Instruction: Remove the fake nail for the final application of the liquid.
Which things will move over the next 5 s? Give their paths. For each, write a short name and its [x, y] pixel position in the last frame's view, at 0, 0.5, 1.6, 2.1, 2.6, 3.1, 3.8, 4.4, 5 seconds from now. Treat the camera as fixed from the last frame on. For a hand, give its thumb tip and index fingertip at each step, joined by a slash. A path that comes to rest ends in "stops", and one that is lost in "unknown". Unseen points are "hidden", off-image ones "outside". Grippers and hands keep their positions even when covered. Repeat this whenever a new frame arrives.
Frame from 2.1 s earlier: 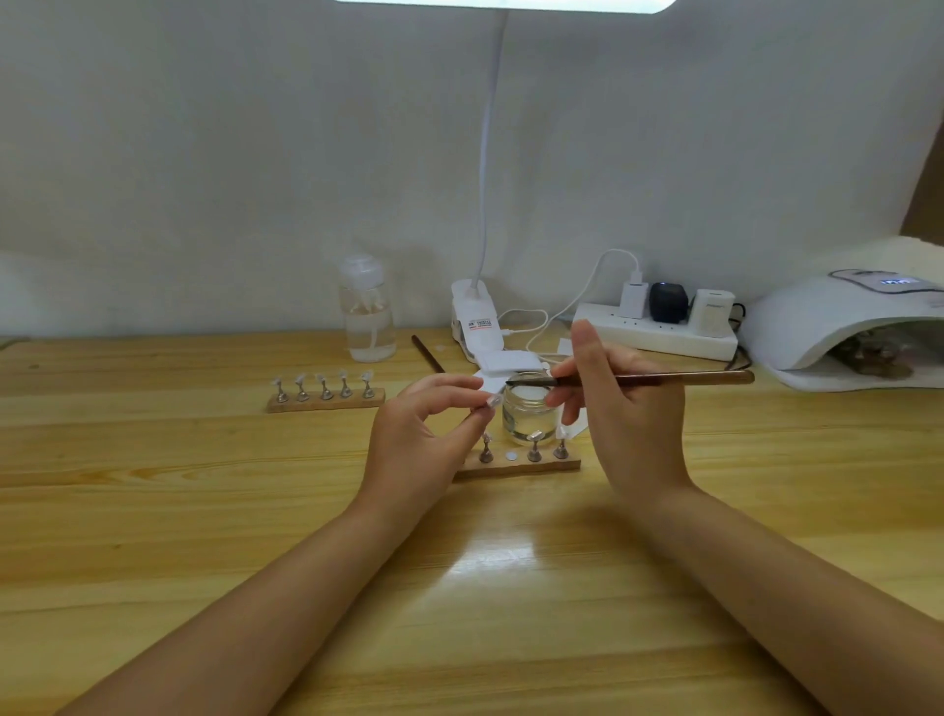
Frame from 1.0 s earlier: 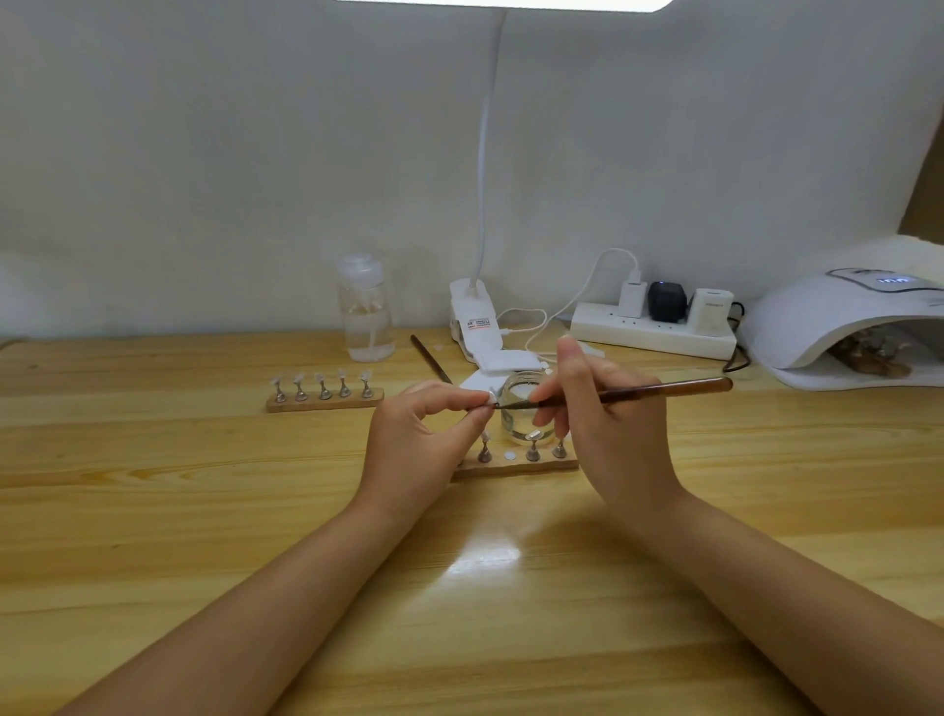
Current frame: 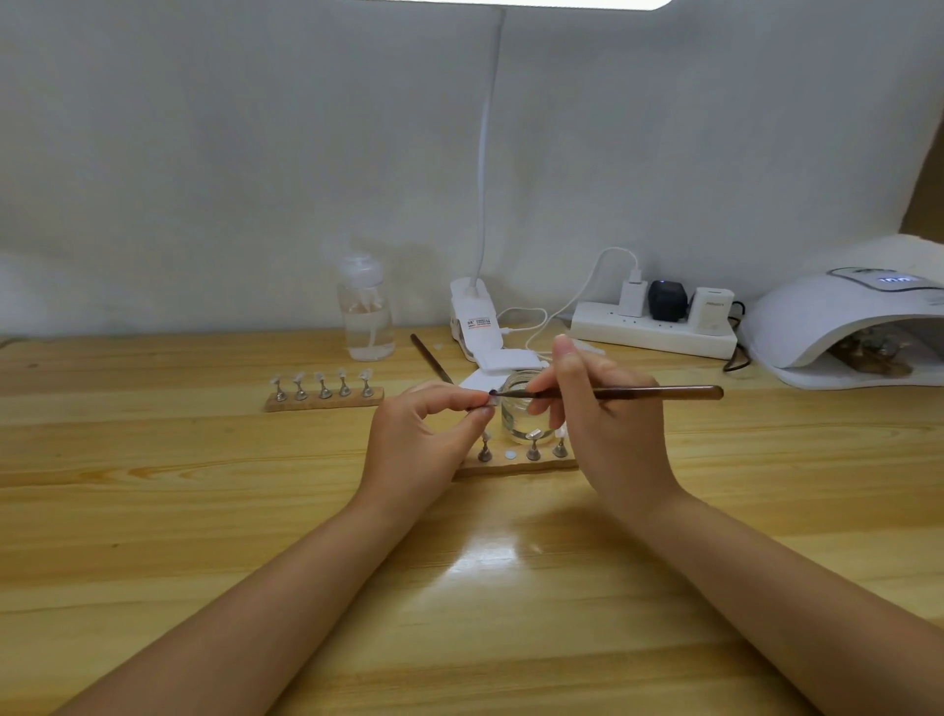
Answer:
right hand: [559, 338]/[519, 382] [561, 339]/[521, 379] [563, 338]/[527, 383] [580, 329]/[540, 374] [558, 343]/[523, 398] [554, 347]/[527, 399] [566, 331]/[531, 383] [565, 336]/[528, 381] [559, 340]/[524, 378]

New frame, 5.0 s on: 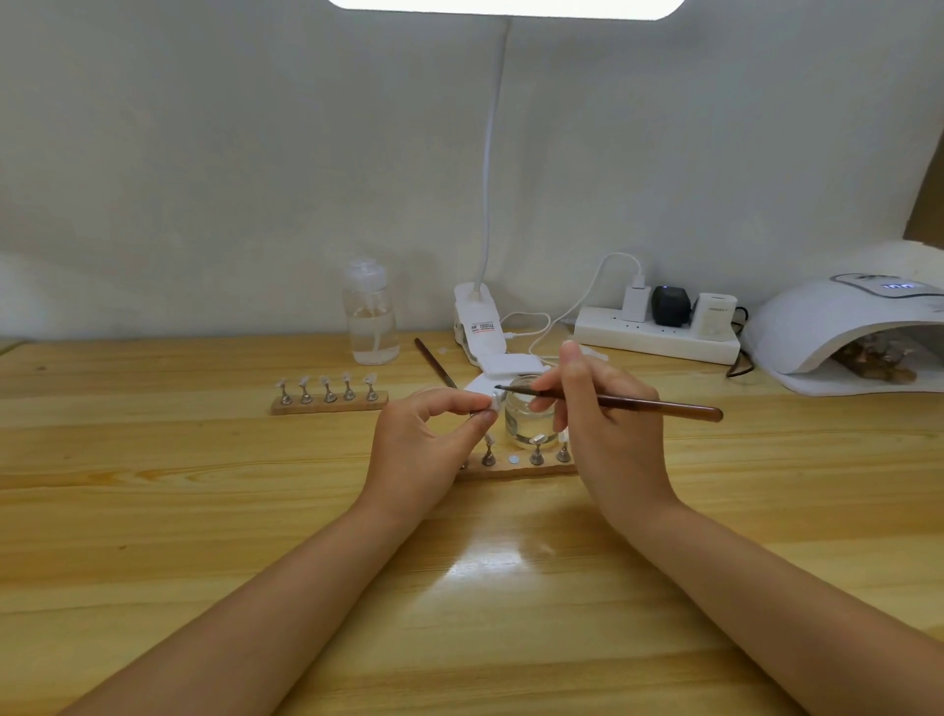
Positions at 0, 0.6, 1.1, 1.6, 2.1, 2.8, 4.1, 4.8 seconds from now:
left hand: [497, 411]/[501, 398] [495, 411]/[500, 399] [489, 405]/[499, 389] [489, 406]/[491, 376] [489, 406]/[494, 377] [493, 407]/[495, 378] [494, 412]/[510, 399] [494, 412]/[505, 398]

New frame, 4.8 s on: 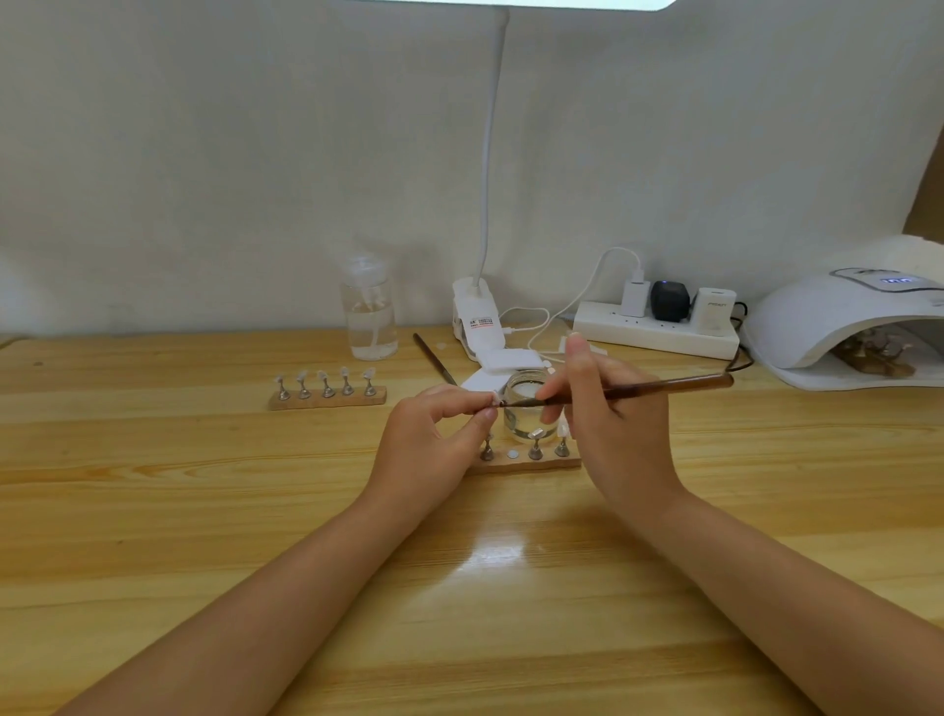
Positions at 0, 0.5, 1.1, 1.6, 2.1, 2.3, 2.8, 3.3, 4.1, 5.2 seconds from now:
right hand: [566, 335]/[532, 391] [570, 334]/[530, 395] [585, 339]/[541, 394] [587, 336]/[546, 399] [580, 337]/[533, 395] [589, 327]/[541, 385] [592, 327]/[541, 386] [587, 333]/[539, 391] [569, 335]/[528, 385] [586, 328]/[540, 391]

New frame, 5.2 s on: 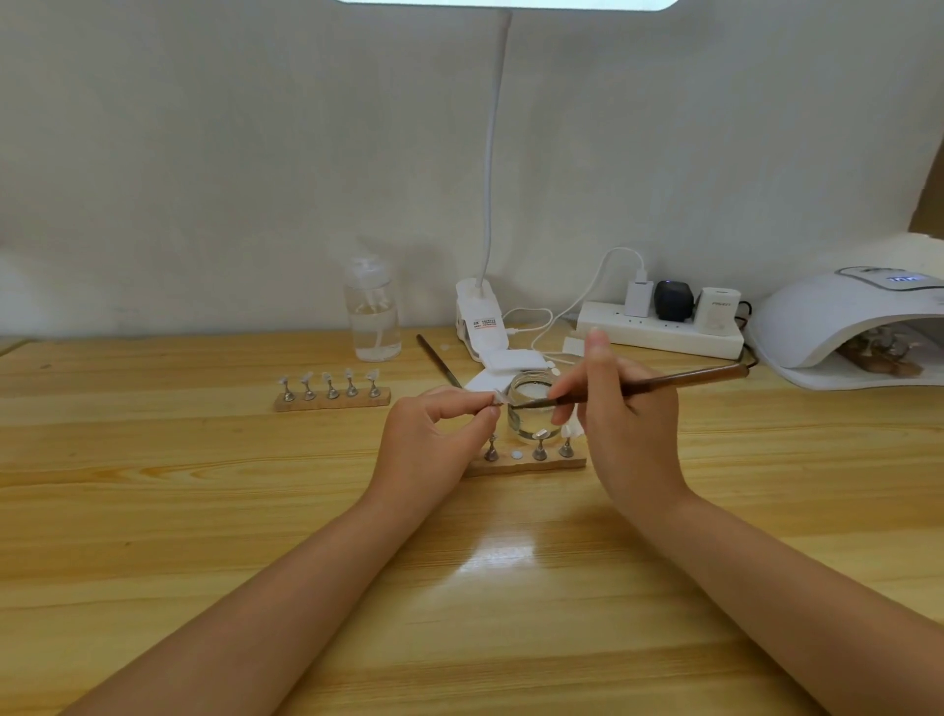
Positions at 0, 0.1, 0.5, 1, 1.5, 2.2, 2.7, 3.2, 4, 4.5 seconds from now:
brown-handled nail brush: [630, 388] [636, 388] [628, 390] [622, 392] [617, 396] [593, 406] [576, 418] [580, 425] [563, 441] [564, 443]
fake nail on a metal peg: [499, 399] [500, 398] [498, 398] [498, 399] [497, 399] [504, 401] [511, 409] [521, 422] [512, 439] [496, 440]
fake nail on a metal peg: [540, 446] [540, 446] [540, 446] [540, 446] [540, 446] [540, 446] hidden hidden [538, 441] [523, 437]
wooden nail display base: [518, 462] [518, 462] [518, 462] [518, 462] [518, 462] [518, 462] [518, 462] [517, 460] [511, 459] [498, 455]
left hand: [497, 406]/[508, 386] [497, 405]/[511, 389] [497, 405]/[510, 391] [497, 405]/[514, 398] [497, 406]/[512, 394] [507, 413]/[517, 392] [518, 422]/[528, 398] [540, 464]/[516, 388] [525, 457]/[517, 406] [509, 459]/[503, 405]
right hand: [589, 329]/[544, 391] [596, 328]/[549, 390] [590, 332]/[544, 394] [571, 332]/[533, 390] [559, 341]/[530, 391] [507, 394]/[525, 371] [505, 424]/[511, 392] [514, 431]/[521, 402] [499, 457]/[511, 418] [511, 447]/[527, 422]

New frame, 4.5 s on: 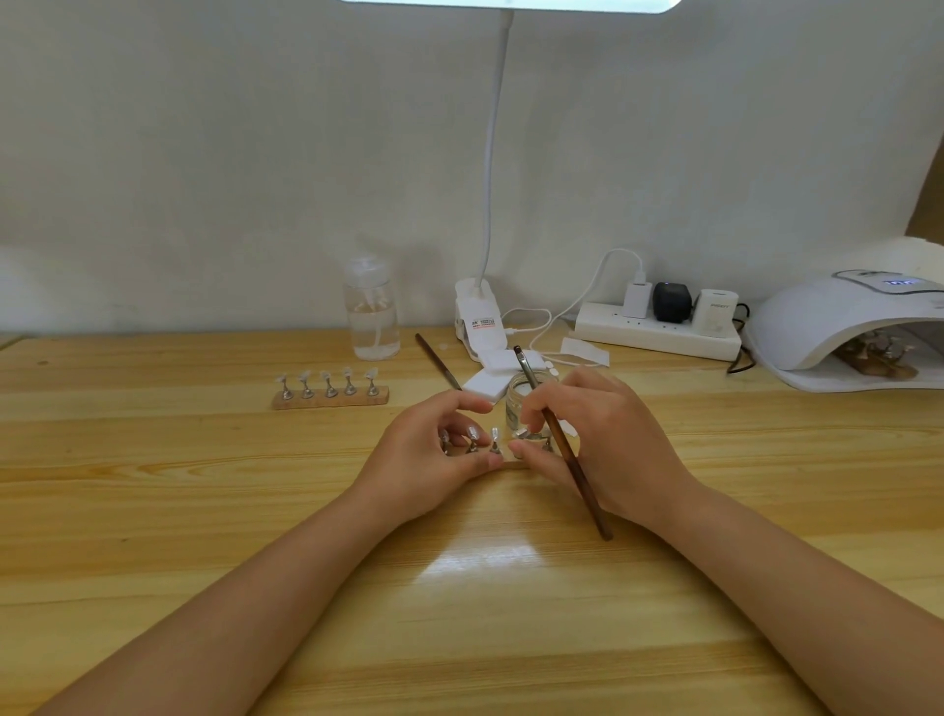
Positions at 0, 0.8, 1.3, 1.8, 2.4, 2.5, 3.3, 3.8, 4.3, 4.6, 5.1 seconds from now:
brown-handled nail brush: [562, 443] [561, 439] [568, 428] [635, 331] [580, 327] [594, 319] [651, 327] [625, 388] [632, 384] [622, 390] [623, 392]
fake nail on a metal peg: [521, 437] [518, 428] [504, 410] [506, 405] [505, 405] [505, 405] [502, 402] [496, 398] [498, 400] stops
left hand: [507, 459]/[501, 405] [520, 451]/[519, 404] [510, 424]/[519, 399] [506, 417]/[518, 404] [507, 416]/[515, 405] [505, 416]/[514, 405] [501, 412]/[509, 402] [493, 409]/[504, 397] [494, 411]/[505, 396] [494, 412]/[505, 397] [498, 416]/[511, 403]
right hand: [509, 446]/[525, 422] [512, 424]/[520, 411] [507, 411]/[517, 389] [583, 300]/[562, 343] [526, 314]/[548, 347] [545, 298]/[561, 339] [612, 285]/[595, 310] [559, 332]/[537, 376] [582, 323]/[544, 379] [574, 329]/[536, 385] [563, 331]/[541, 393]

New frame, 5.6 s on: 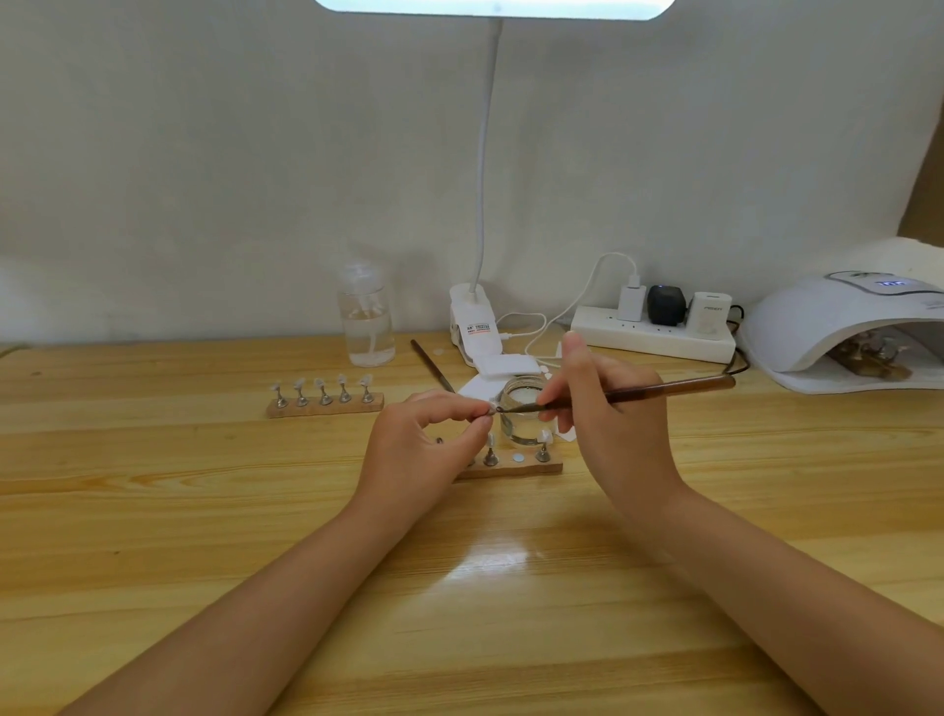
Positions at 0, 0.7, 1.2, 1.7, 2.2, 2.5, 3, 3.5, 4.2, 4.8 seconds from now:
right hand: [563, 332]/[535, 396] [557, 340]/[530, 395] [558, 340]/[531, 395] [558, 342]/[532, 391] [567, 344]/[532, 393] [566, 350]/[534, 406] [566, 351]/[531, 405] [564, 351]/[532, 407] [578, 341]/[540, 392] [573, 348]/[537, 403]

